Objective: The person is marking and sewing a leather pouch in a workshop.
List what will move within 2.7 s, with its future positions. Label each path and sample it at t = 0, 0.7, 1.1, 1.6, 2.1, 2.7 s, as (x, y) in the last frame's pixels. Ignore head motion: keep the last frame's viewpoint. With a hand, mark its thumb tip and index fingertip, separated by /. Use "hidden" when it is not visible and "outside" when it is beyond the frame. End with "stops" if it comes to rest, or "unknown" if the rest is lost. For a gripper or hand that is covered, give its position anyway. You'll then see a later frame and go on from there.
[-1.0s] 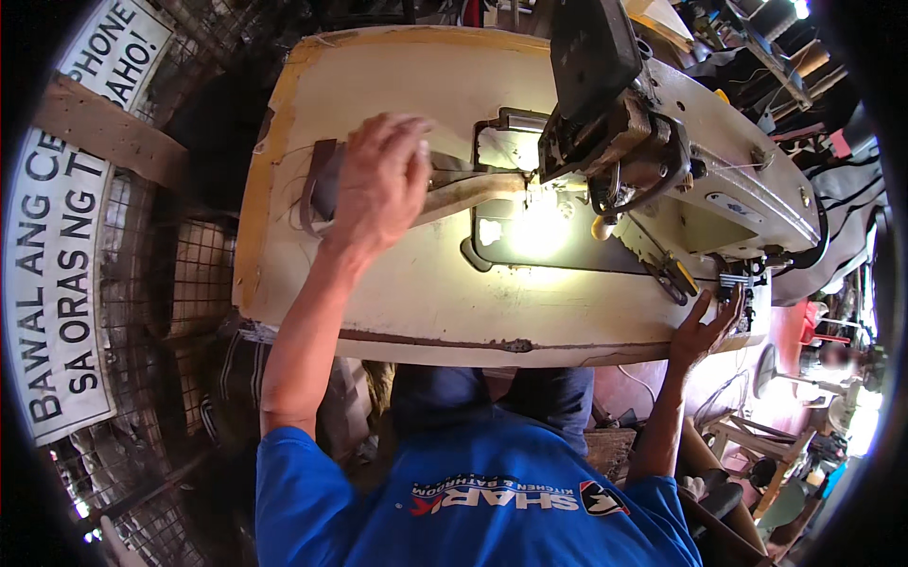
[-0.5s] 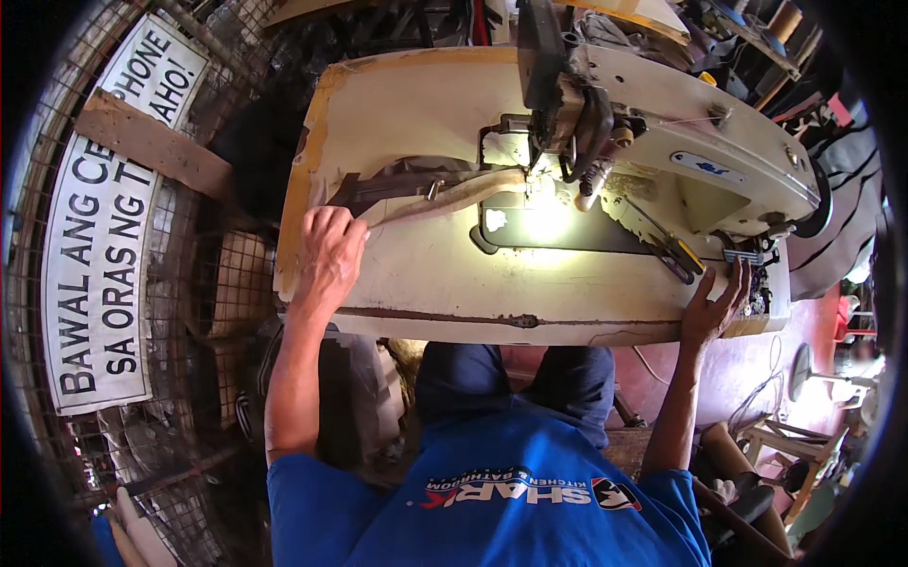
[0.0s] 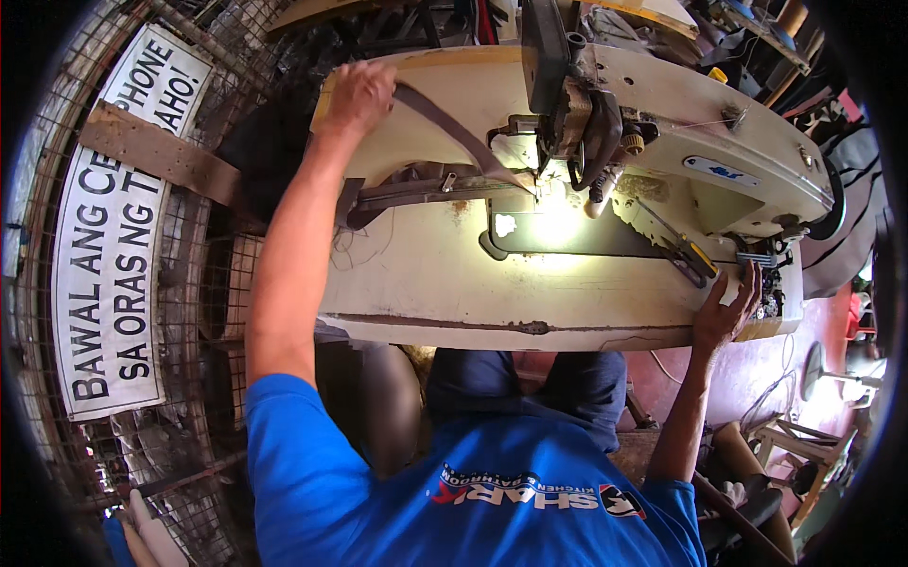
brown leather pouch piece with zipper and straps: (437, 181) (459, 181) (430, 176) (449, 181) (486, 172) (475, 175)
left hand: (388, 86)/(390, 76) (402, 188)/(402, 177) (395, 144)/(395, 127) (439, 200)/(434, 171) (482, 188)/(457, 175) (492, 175)/(474, 178)
right hand: (729, 275)/(752, 261) (704, 288)/(726, 270) (458, 333)/(448, 308) (459, 326)/(453, 305) (441, 253)/(461, 212) (432, 266)/(420, 251)

